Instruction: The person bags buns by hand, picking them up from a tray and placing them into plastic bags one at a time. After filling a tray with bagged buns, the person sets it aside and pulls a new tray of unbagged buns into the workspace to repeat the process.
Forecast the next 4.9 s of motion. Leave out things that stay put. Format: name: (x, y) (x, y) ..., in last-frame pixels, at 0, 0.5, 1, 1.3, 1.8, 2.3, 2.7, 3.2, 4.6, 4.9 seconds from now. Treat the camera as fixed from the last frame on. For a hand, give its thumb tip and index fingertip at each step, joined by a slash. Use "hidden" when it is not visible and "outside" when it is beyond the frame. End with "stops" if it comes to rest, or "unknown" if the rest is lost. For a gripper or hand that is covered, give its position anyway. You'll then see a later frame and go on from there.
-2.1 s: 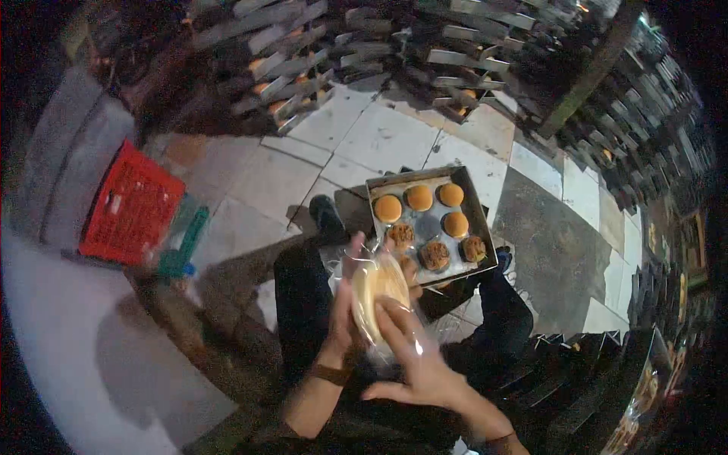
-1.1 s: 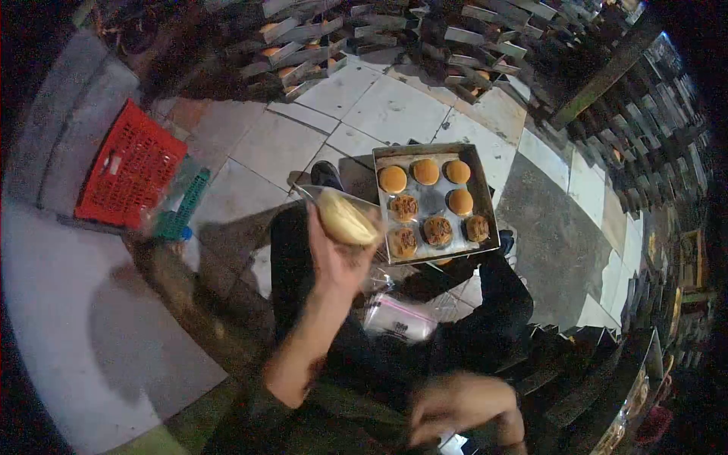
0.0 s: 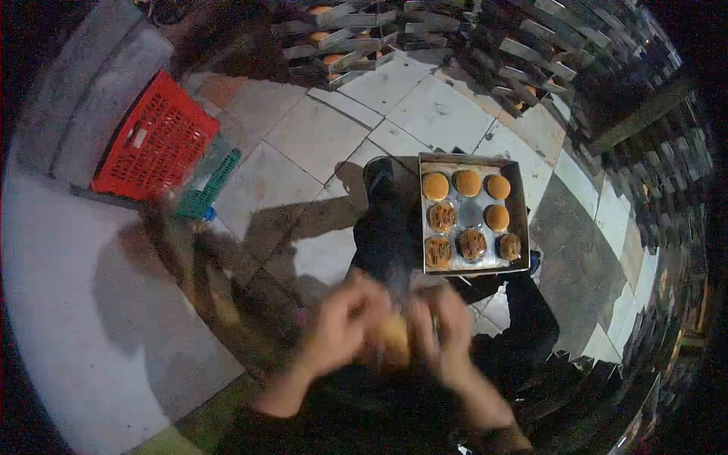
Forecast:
round bun: (392, 340) (362, 339) (476, 208) (476, 208) (476, 208) (476, 208) (472, 202) (466, 216) stops
round bun: (496, 216) (496, 216) (496, 216) (496, 216) (496, 216) (496, 216) (496, 216) (497, 217) (529, 323) (521, 335)
clear plastic bag: (394, 330) (362, 339) (476, 208) (476, 208) (476, 208) (476, 208) (471, 202) (466, 216) stops
clear plastic bag: hidden hidden hidden hidden (456, 310) (477, 233) (436, 220) (429, 265) (470, 309) (493, 315)
left hand: (379, 311)/(375, 307) (335, 325)/(344, 332) (340, 314)/(351, 328) (439, 297)/(435, 292) (449, 326)/(453, 311) (449, 225)/(447, 224) (422, 221)/(416, 226) (383, 247)/(376, 254) (456, 283)/(445, 278) (427, 284)/(421, 249)
right hand: (418, 303)/(423, 311) (399, 351)/(399, 335) (448, 331)/(443, 317) (437, 357)/(443, 345) (481, 305)/(481, 298) (500, 225)/(498, 231) (476, 198)/(485, 186) (494, 213)/(505, 205) (546, 316)/(536, 295) (491, 363)/(528, 330)

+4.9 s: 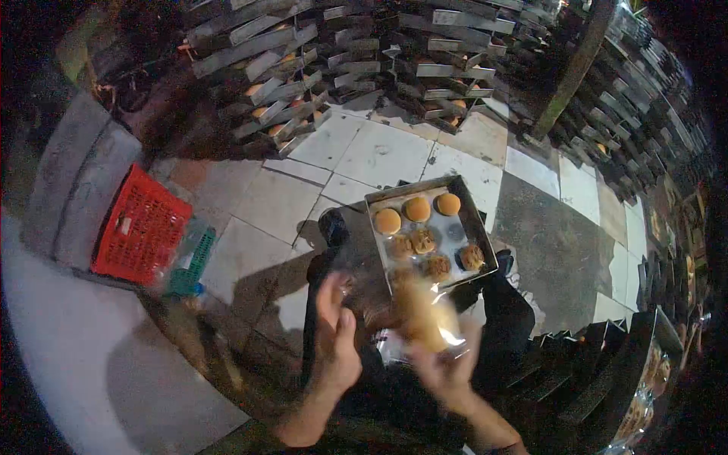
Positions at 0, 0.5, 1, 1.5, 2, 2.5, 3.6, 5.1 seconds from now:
round bun: (425, 317) (368, 296) (357, 267) (376, 281) (468, 285) (354, 370) (432, 240) (451, 231)
clear plastic bag: (398, 307) (379, 313) (376, 279) (383, 291) (477, 287) (367, 372) (432, 241) (451, 231)
left hand: (329, 291)/(329, 269) (308, 274)/(358, 251) (317, 244)/(344, 234) (348, 250)/(374, 247) (346, 293)/(376, 289) (322, 329)/(320, 323) (216, 355)/(218, 350) (357, 246)/(355, 251)
right hand: (411, 349)/(442, 313) (356, 377)/(356, 316) (398, 320)/(404, 314) (411, 350)/(415, 338) (433, 299)/(457, 259) (349, 324)/(352, 325) (455, 253)/(464, 245) (387, 207)/(392, 202)

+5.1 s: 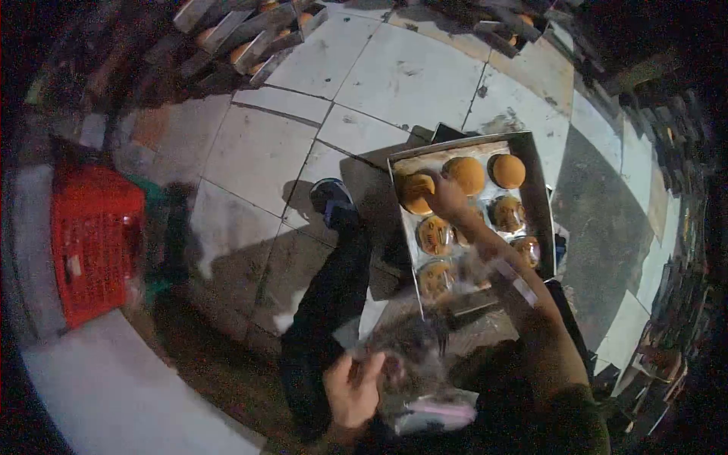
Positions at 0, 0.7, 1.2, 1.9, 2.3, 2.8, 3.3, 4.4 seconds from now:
round bun: (417, 193) (539, 350) (415, 416) (367, 357) (393, 346) (400, 426) (372, 425) (464, 216)
clear plastic bag: (409, 330) (437, 322) (408, 344) (379, 312) (396, 314) (404, 388) (384, 398) (462, 207)
left hand: (382, 351)/(379, 350) (425, 388)/(420, 376) outside/(430, 433) outside outside outside outside outside
right hand: (424, 185)/(432, 174) (569, 403)/(578, 357) outside outside outside outside outside (490, 403)/(542, 355)

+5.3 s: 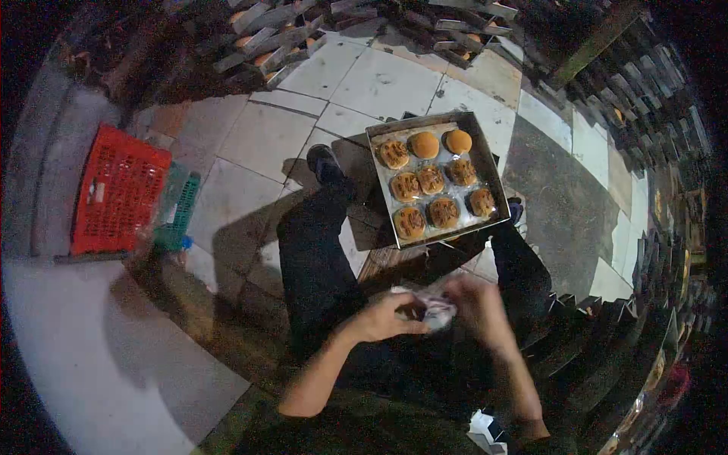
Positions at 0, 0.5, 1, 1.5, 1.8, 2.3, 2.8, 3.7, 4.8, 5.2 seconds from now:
round bun: (424, 144) (424, 144) (422, 155) (456, 242) (459, 264) (373, 282) (358, 238) (367, 326) (349, 320) (333, 244)
clear plastic bag: (427, 305) (413, 267) (411, 247) (418, 266) (393, 244) (378, 263) (366, 234) (375, 306) (355, 304) (336, 240)
left hand: (414, 303)/(417, 294) (383, 224)/(374, 231) (372, 236)/(376, 247) (411, 237)/(405, 221) (371, 264)/(340, 236) (312, 277)/(350, 212) (293, 236)/(336, 212) (318, 311)/(326, 305) (294, 300)/(297, 300) (268, 236)/(265, 234)
right hand: (451, 290)/(449, 285) (453, 148)/(451, 153) (425, 140)/(432, 141) (461, 247)/(464, 216) (455, 286)/(474, 254) (370, 394)/(391, 302) (400, 339)/(403, 330) (375, 300)/(378, 294) (356, 295)/(360, 292) (355, 220)/(364, 227)

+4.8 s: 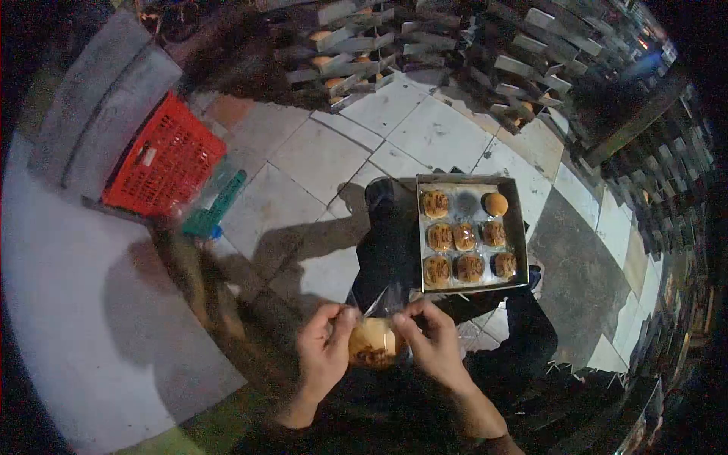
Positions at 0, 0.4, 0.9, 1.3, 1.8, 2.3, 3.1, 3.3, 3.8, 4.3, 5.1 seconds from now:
round bun: (372, 344) (371, 274) (396, 305) (472, 197) (462, 197) stops
round bun: (495, 204) (495, 204) (495, 204) (495, 204) (495, 204) (495, 204) (508, 215) (494, 267) (424, 333) (384, 273) (396, 257)
clear plastic bag: (375, 332) (371, 271) (396, 305) (472, 197) (462, 197) stops
clear plastic bag: hidden hidden hidden hidden (424, 344) (432, 294) (432, 274) (439, 288) (424, 280) (381, 276) (400, 267)
left hand: (352, 311)/(352, 313) (340, 253)/(337, 250) (286, 342)/(302, 335) (298, 342)/(313, 337) (448, 333)/(449, 323) (434, 254)/(423, 257) (428, 236)/(427, 236) (439, 266)/(438, 255) (435, 318)/(444, 270) (369, 264)/(393, 259) (403, 258)/(408, 246)
right hand: (402, 319)/(405, 318) (419, 257)/(423, 264) (411, 321)/(431, 282) (462, 311)/(463, 304) (444, 358)/(450, 350) (500, 231)/(499, 233) (527, 192)/(512, 188) (519, 249)/(516, 229) (429, 380)/(470, 334) (403, 392)/(404, 358) (449, 354)/(452, 336)

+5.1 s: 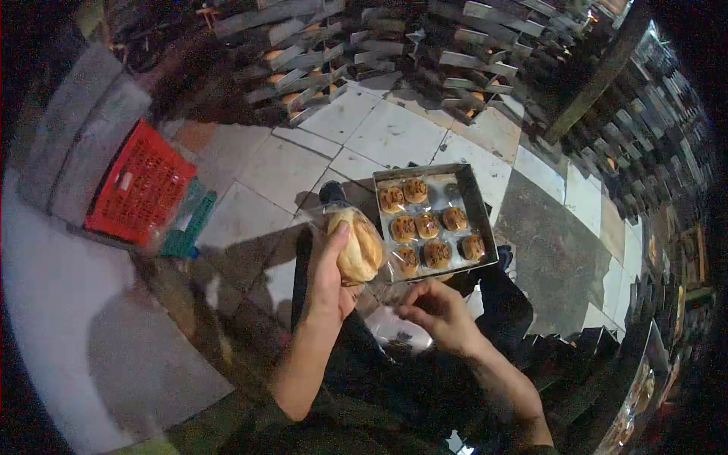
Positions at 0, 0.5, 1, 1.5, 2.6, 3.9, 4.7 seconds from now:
round bun: (427, 226) (427, 226) (427, 226) (427, 226) (427, 226) (682, 350) hidden
round bun: (391, 199) (391, 199) (391, 199) (391, 199) (391, 199) (692, 249) hidden
round bun: (356, 246) (315, 237) hidden hidden (457, 185) hidden hidden
clear plastic bag: (427, 226) (427, 226) (427, 226) (427, 226) (427, 226) (682, 350) hidden
clear plastic bag: (391, 199) (391, 199) (391, 199) (391, 199) (391, 199) (692, 249) hidden
clear plastic bag: (362, 256) (316, 237) (341, 306) hidden (457, 185) hidden hidden
metal baking tray: (435, 222) (435, 222) (435, 222) (435, 222) (435, 222) (660, 368) hidden
left hand: (340, 224)/(349, 218) (304, 209)/(328, 213) (308, 317)/(307, 313) (325, 325)/(327, 328) (323, 257)/(314, 254) (625, 444)/(661, 356) (558, 360)/(562, 346)
right hand: (403, 314)/(402, 296) (417, 359)/(418, 330) (369, 318)/(366, 331) (381, 328)/(380, 325) (464, 252)/(472, 247) unknown

